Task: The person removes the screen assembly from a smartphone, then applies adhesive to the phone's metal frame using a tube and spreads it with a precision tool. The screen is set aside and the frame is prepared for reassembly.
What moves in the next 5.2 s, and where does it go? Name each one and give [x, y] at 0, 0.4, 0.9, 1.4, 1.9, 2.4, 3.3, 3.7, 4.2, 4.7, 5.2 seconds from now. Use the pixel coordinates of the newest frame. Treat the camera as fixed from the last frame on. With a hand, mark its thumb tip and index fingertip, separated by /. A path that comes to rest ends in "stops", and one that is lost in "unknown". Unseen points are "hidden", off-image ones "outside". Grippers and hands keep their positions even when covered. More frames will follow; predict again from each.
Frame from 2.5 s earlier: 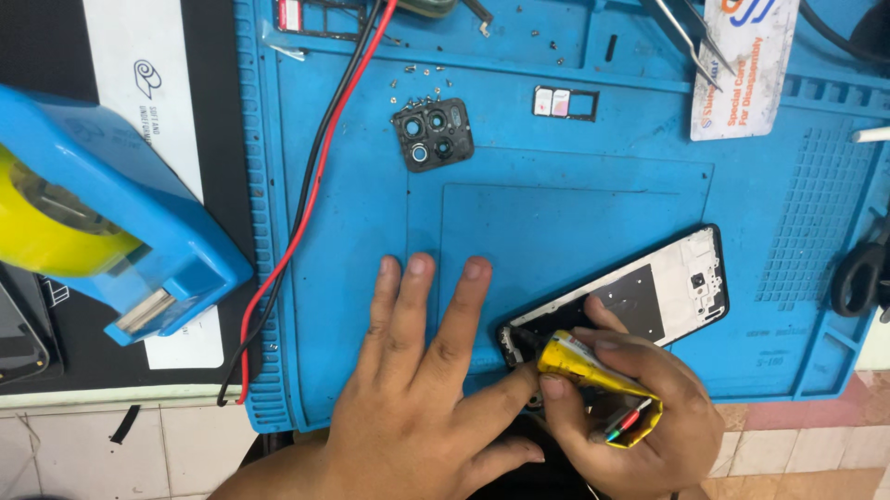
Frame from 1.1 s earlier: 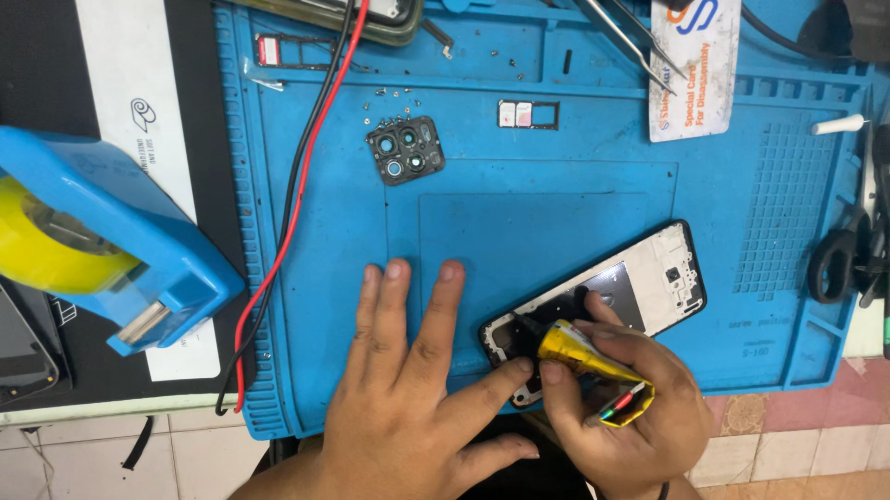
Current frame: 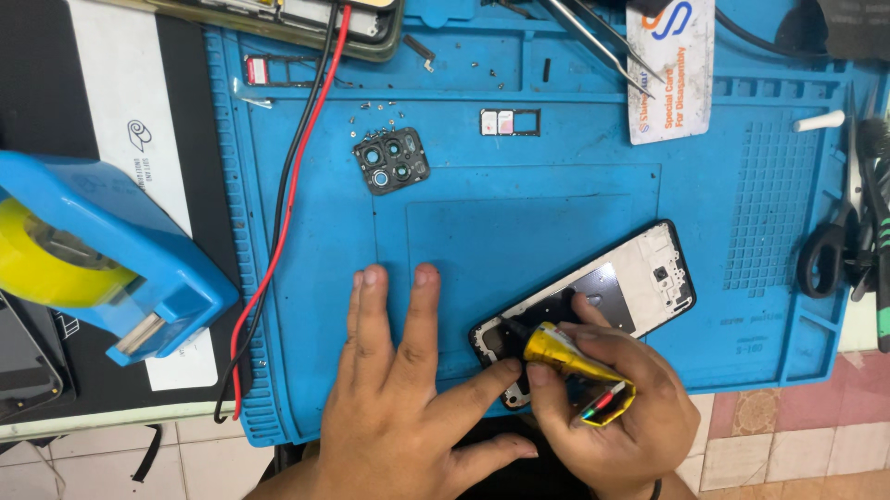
yellow adhesive tube: [576, 364] [589, 361] [589, 358] [604, 355] [613, 348] [609, 349] [629, 337] [637, 330] [646, 324] stops
left hand: [529, 450]/[507, 367] [532, 455]/[505, 370] [534, 457]/[506, 372] [533, 459]/[505, 372] [535, 465]/[503, 368] [538, 462]/[500, 366] [536, 458]/[499, 362] [535, 459]/[497, 364] [534, 457]/[496, 364] stops
right hand: [540, 349]/[596, 335] [554, 343]/[606, 331] [554, 343]/[613, 330] [561, 341]/[621, 327] [573, 333]/[636, 322] [570, 331]/[633, 318] [585, 324]/[645, 311] [598, 319]/[661, 305] [606, 313]/[669, 299] [616, 309]/[675, 290] [609, 308]/[668, 290]

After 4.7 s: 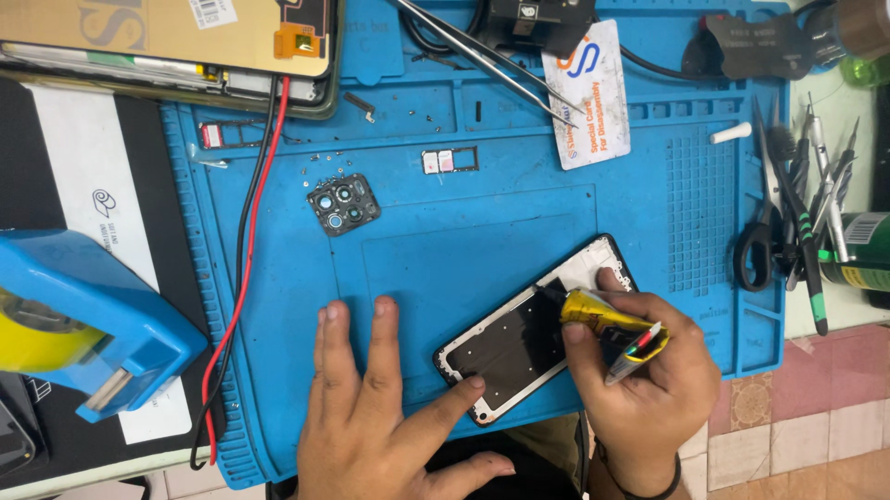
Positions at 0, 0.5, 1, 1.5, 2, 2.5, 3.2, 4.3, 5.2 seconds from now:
yellow adhesive tube: [610, 321] [606, 321] [621, 309] [622, 307] [624, 303] [617, 308] [633, 299] stops
left hand: [510, 464]/[466, 378] [509, 462]/[464, 379] [508, 463]/[460, 381] [504, 464]/[455, 383] [498, 462]/[451, 382] [498, 459]/[450, 380] [497, 461]/[449, 382] [493, 461]/[448, 381] [490, 459]/[442, 384]
right hand: [578, 315]/[628, 293] [572, 315]/[621, 293] [582, 306]/[630, 285] [584, 304]/[635, 282] [590, 295]/[639, 279] [581, 299]/[636, 280] [598, 290]/[648, 272] [602, 286]/[656, 272] [596, 290]/[647, 271]

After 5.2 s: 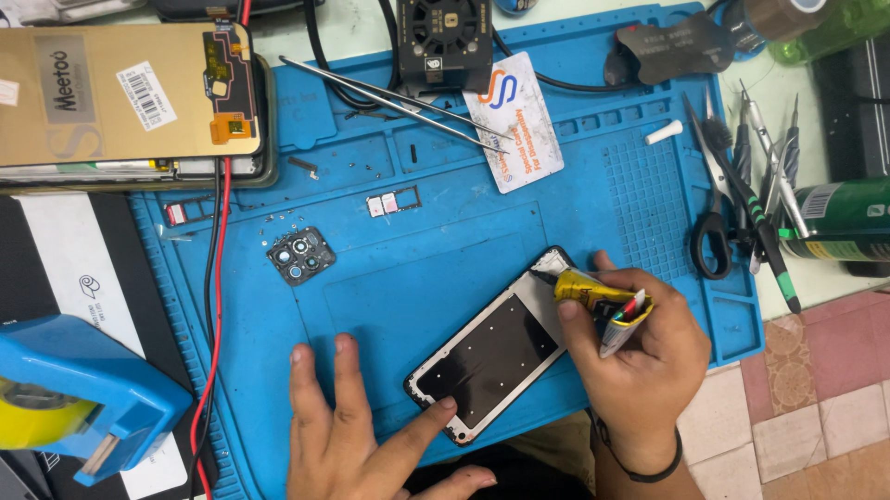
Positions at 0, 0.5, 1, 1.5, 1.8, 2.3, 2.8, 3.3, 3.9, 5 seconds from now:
yellow adhesive tube: [601, 296] [610, 289] [613, 287] [619, 282] [610, 287] [622, 283] [629, 295] [574, 387] [618, 330] [531, 286]
smartphone metal frame: [496, 346] [496, 346] [496, 346] [496, 346] [496, 346] [496, 346] [496, 346] [511, 356] [507, 339] [523, 349]
left hand: [486, 473]/[432, 405] [487, 474]/[434, 405] [486, 476]/[435, 405] [485, 476]/[435, 404] [486, 478]/[435, 404] [483, 479]/[433, 407] [482, 485]/[426, 403] [430, 467]/[387, 293] outside/[500, 387] [577, 450]/[518, 360]
right hand: [565, 295]/[608, 271] [577, 286]/[622, 266] [580, 284]/[624, 268] [584, 281]/[628, 268] [578, 286]/[625, 266] [588, 280]/[630, 270] [600, 298]/[647, 283] [565, 408]/[569, 367] [598, 346]/[608, 307] [497, 296]/[539, 256]

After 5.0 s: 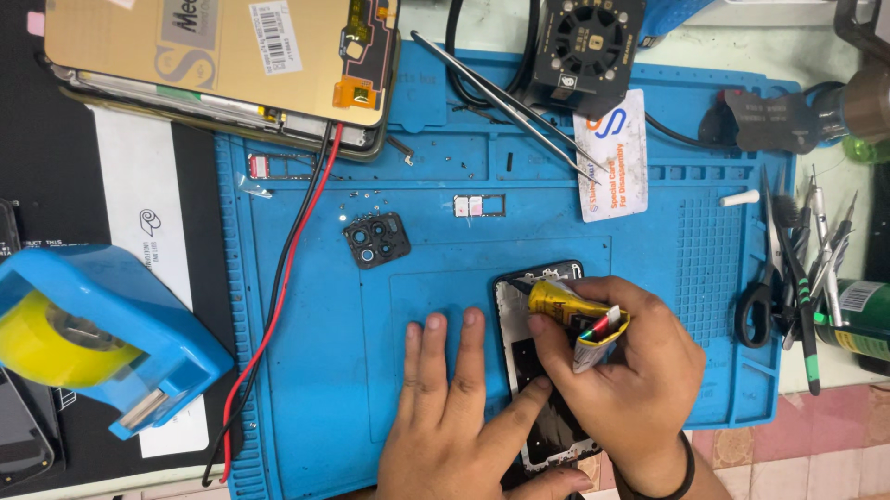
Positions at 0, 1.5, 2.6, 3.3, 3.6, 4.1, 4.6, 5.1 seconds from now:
yellow adhesive tube: [573, 310] [598, 313] [605, 311] [610, 311] [616, 311] stops
right hand: [534, 312]/[591, 283] [560, 310]/[612, 285] [567, 310]/[620, 286] [570, 309]/[627, 287] [574, 308]/[629, 288] [575, 308]/[631, 289] [577, 310]/[633, 292] [580, 311]/[635, 295]

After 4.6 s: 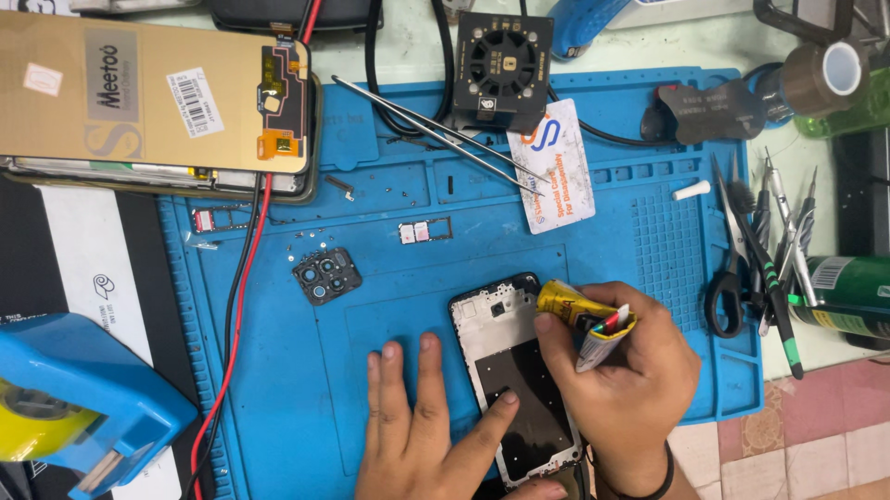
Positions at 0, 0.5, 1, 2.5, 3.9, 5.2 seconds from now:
yellow adhesive tube: [581, 310] [581, 313] [589, 311] [617, 438] [562, 387] [548, 395]
smartphone metal frame: [516, 379] [516, 379] [516, 379] [516, 379] [557, 343] [565, 355]
left hand: [553, 488]/[503, 399] [553, 488]/[502, 397] [552, 489]/[501, 400] [517, 243]/[470, 159] [546, 486]/[497, 385] [546, 494]/[507, 409]
right hand: [543, 311]/[593, 288] [546, 312]/[595, 291] [552, 310]/[601, 291] [616, 470]/[602, 410] [528, 376]/[578, 363] [511, 388]/[561, 377]

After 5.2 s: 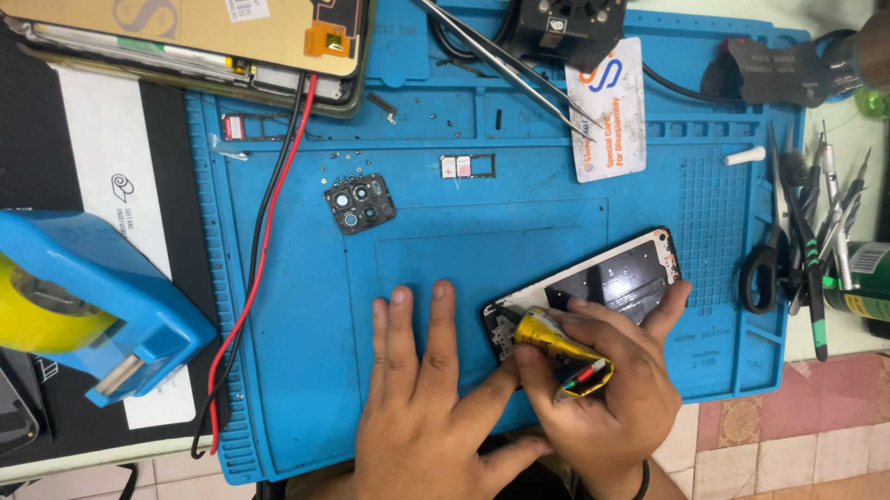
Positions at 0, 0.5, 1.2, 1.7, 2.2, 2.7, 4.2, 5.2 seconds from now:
yellow adhesive tube: [559, 347] [568, 345] [574, 344] [563, 349] [583, 343] [590, 340] [614, 325] [619, 328]
right hand: [520, 340]/[576, 329] [529, 335]/[585, 326] [538, 334]/[592, 324] [526, 336]/[582, 327] [541, 330]/[599, 322] [553, 331]/[605, 319] [575, 320]/[622, 306] [579, 319]/[627, 306]

